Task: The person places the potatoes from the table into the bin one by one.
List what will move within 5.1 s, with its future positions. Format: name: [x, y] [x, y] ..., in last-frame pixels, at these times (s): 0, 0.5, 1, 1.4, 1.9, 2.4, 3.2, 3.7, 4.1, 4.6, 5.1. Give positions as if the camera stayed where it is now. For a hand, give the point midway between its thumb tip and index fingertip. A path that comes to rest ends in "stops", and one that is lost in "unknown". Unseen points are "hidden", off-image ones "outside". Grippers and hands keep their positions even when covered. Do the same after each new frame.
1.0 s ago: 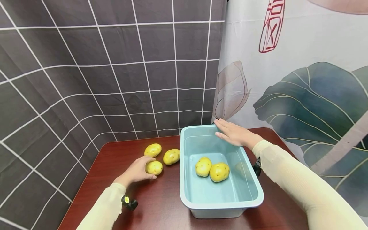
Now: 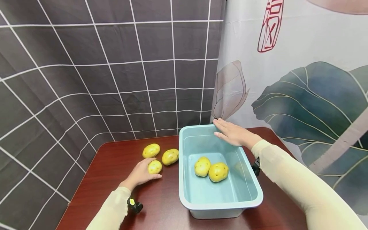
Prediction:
yellow potato: [154, 167] [154, 167] [154, 167] [157, 165] [160, 161] [162, 158] [176, 153] [191, 155] [206, 155] [218, 159] [226, 158]
left hand: [160, 168] [161, 167] [161, 166] [164, 164] [167, 160] [170, 157] [185, 153] [200, 157] [215, 158] [226, 160] [234, 160]

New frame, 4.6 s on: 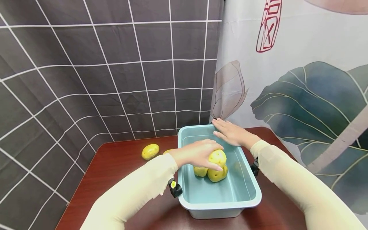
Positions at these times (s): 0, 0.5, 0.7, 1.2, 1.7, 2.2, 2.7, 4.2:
yellow potato: [217, 158] [225, 158] [224, 157] [218, 159] [216, 161] [217, 160] [218, 157] [212, 157]
left hand: [225, 160] [233, 160] [232, 159] [225, 161] [223, 163] [224, 163] [223, 160] [218, 157]

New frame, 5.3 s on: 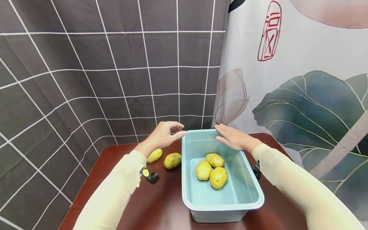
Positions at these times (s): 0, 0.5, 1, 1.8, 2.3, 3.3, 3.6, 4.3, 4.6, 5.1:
yellow potato with brown spots: [173, 160] [173, 160] [173, 160] [174, 159] [168, 166] [165, 169] [165, 168] [165, 169] [165, 169] [166, 162]
left hand: [187, 131] [174, 139] [173, 150] [177, 159] [171, 165] [169, 169] [170, 167] [170, 168] [170, 168] [170, 161]

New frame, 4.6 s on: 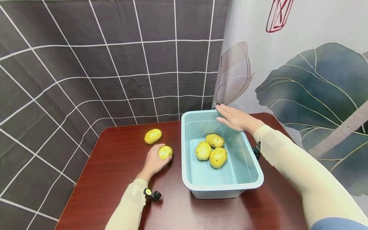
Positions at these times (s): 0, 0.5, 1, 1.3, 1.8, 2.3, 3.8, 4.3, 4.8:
yellow potato with brown spots: [165, 153] [165, 147] [169, 140] [176, 136] [190, 136] [201, 139] [229, 151] [225, 153] [221, 156]
left hand: [170, 151] [170, 145] [175, 138] [182, 135] [197, 136] [208, 139] [236, 154] [231, 156] [228, 157]

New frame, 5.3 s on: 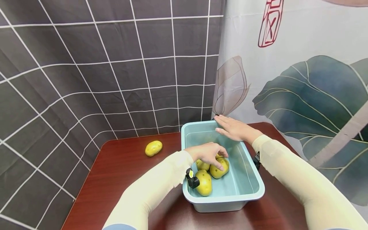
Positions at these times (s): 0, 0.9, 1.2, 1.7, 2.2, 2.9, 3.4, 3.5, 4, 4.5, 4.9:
left hand: [229, 164] [230, 164] [232, 164] [230, 161] [211, 148] [173, 138] [155, 143] [154, 143] [155, 145] [158, 146] [157, 147]

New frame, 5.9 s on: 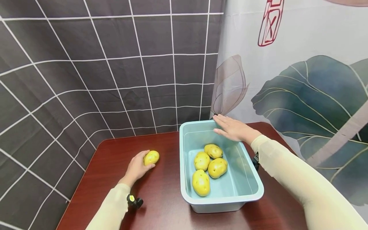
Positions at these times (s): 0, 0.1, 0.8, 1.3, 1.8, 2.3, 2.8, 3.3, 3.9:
smooth yellow potato: [151, 158] [151, 160] [152, 169] [154, 166] [154, 166] [155, 163] [158, 159] [158, 157] [169, 152]
left hand: [153, 158] [153, 160] [155, 169] [160, 165] [160, 165] [162, 163] [165, 159] [166, 156] [176, 152]

